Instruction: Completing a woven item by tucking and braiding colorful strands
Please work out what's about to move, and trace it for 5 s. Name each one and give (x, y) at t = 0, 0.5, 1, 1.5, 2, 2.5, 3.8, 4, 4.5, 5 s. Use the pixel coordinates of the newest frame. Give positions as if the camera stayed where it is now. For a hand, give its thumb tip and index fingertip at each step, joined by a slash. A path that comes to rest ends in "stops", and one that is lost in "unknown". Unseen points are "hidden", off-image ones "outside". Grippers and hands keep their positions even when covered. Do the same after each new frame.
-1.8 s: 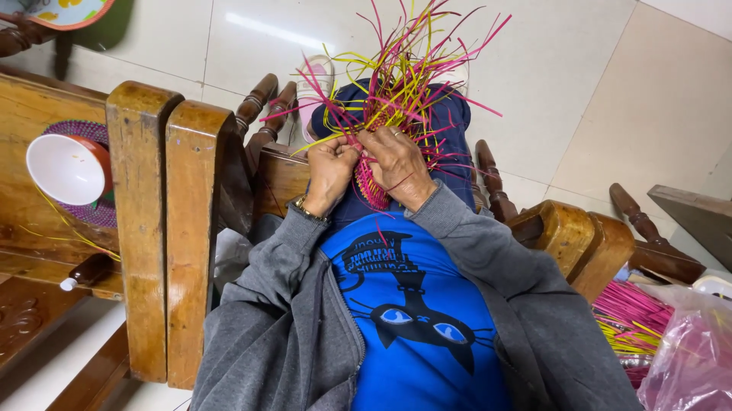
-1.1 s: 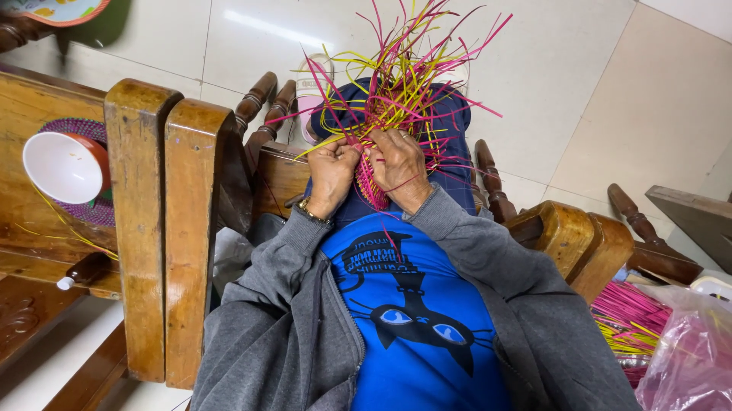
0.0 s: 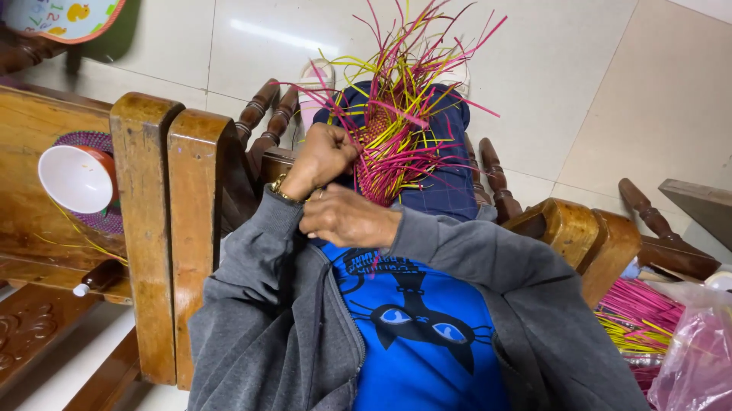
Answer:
left hand: (354, 149)/(356, 157) (353, 152)/(357, 152) (347, 143)/(350, 153) (351, 139)/(357, 150) (354, 150)/(360, 144) (354, 152)/(362, 151) (350, 147)/(359, 147) (353, 147)/(358, 143) stops
right hand: (309, 233)/(308, 235) (351, 155)/(349, 154) (353, 159)/(358, 151) (376, 132)/(386, 141) (359, 142)/(361, 136) (362, 144)/(360, 145) (360, 156)/(363, 159) (364, 135)/(371, 137) (360, 145)/(360, 141) (357, 155)/(358, 159)

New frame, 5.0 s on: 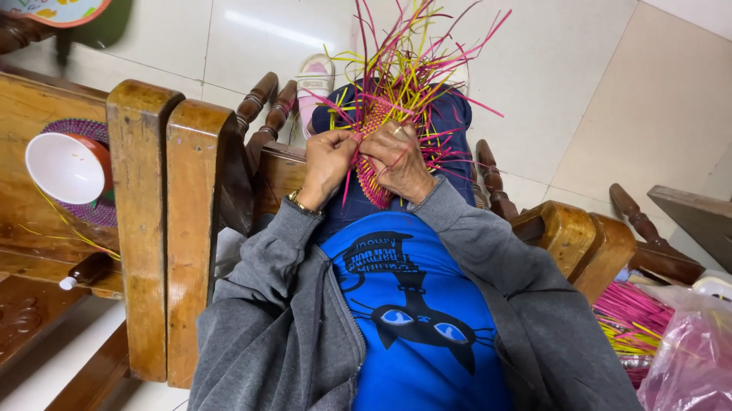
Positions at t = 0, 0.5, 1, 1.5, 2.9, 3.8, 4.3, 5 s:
right hand: (359, 150)/(360, 154) (360, 148)/(360, 147) (361, 130)/(350, 137) (364, 159)/(362, 159) (359, 149)/(351, 138) (354, 136)/(355, 131) (364, 150)/(351, 155) (382, 126)/(388, 129)

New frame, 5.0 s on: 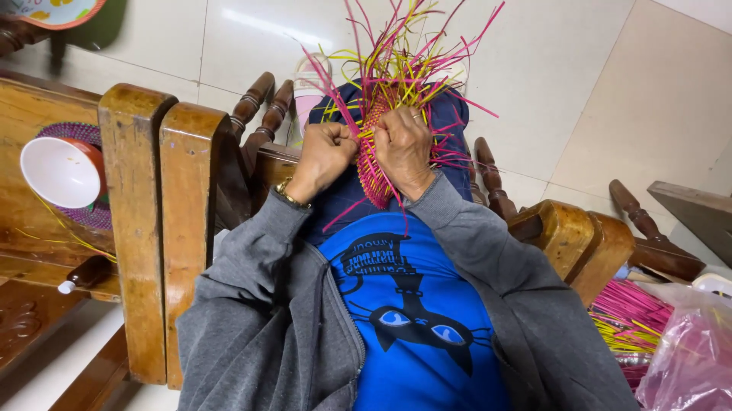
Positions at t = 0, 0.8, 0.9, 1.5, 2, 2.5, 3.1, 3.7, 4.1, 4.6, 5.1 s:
pink and yellow woven item: (380, 140) (381, 141) (383, 142) (386, 141) (384, 141) (384, 141) (380, 140) (381, 140) (378, 140) (376, 141) (366, 150)
left hand: (349, 140)/(357, 143) (355, 136)/(361, 136) (354, 135)/(361, 135) (364, 141)/(363, 145) (359, 135)/(367, 131) (359, 138)/(368, 130) (352, 137)/(357, 139) (349, 134)/(359, 129) (350, 127)/(359, 122) (348, 123)/(352, 132) (339, 163)/(340, 170)
right hand: (379, 128)/(384, 131) (377, 143)/(374, 132) (364, 143)/(357, 127) (368, 128)/(356, 126) (364, 127)/(360, 127) (363, 131)/(362, 128) (368, 149)/(365, 153) (367, 132)/(364, 125) (358, 130)/(356, 125) (352, 158)/(366, 147) (362, 197)/(350, 157)

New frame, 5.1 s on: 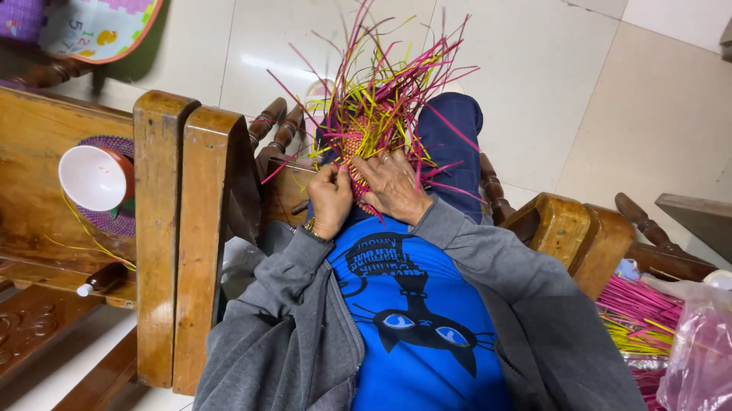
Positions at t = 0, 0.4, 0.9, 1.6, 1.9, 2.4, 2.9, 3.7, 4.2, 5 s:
pink and yellow woven item: (366, 154) (367, 155) (376, 151) (378, 148) stops
left hand: (342, 167)/(343, 174) (341, 171)/(342, 179) (354, 164)/(354, 171) (357, 158)/(355, 154) (357, 159)/(363, 152) (351, 152)/(354, 154) (352, 157)/(356, 160) (349, 155)/(351, 158) (355, 158)/(362, 156) (357, 149)/(364, 148)
right hand: (363, 198)/(351, 159) (367, 193)/(384, 149) (376, 185)/(395, 145) (366, 154)/(360, 151) (366, 154)/(354, 147) (340, 181)/(332, 175) (353, 147)/(350, 144) (348, 151)/(348, 148) (380, 131)/(385, 135) (358, 138)/(366, 130)

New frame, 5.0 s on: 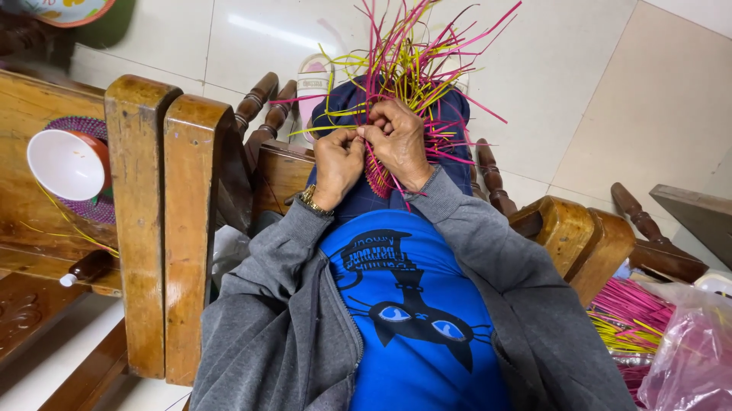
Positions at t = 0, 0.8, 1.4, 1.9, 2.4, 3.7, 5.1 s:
right hand: (360, 129)/(369, 120) (376, 141)/(369, 141) (383, 139)/(378, 131) (363, 139)/(355, 134) (363, 126)/(361, 125) (378, 150)/(379, 153) (385, 139)/(384, 154)

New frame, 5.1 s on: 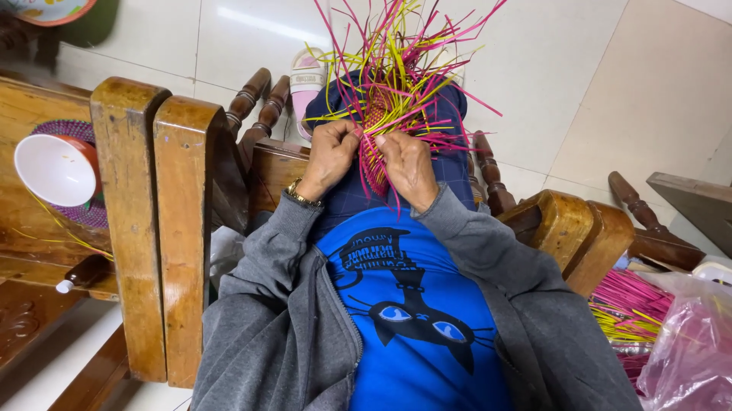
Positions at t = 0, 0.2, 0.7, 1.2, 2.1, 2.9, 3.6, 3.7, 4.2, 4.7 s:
left hand: (356, 129)/(362, 136) (357, 130)/(362, 136) (359, 124)/(362, 142) (358, 135)/(365, 138) (357, 135)/(364, 129) (363, 132)/(359, 121) (364, 138)/(362, 129) (365, 136)/(362, 127) (361, 135)/(361, 126) (352, 129)/(353, 125)
right hand: (381, 137)/(380, 152) (366, 153)/(373, 157) (382, 140)/(382, 136) (387, 123)/(387, 121) (365, 133)/(366, 127) (367, 134)/(351, 110) (370, 125)/(367, 121) (375, 118)/(368, 116) (367, 124)/(364, 123) (364, 124)/(356, 124)

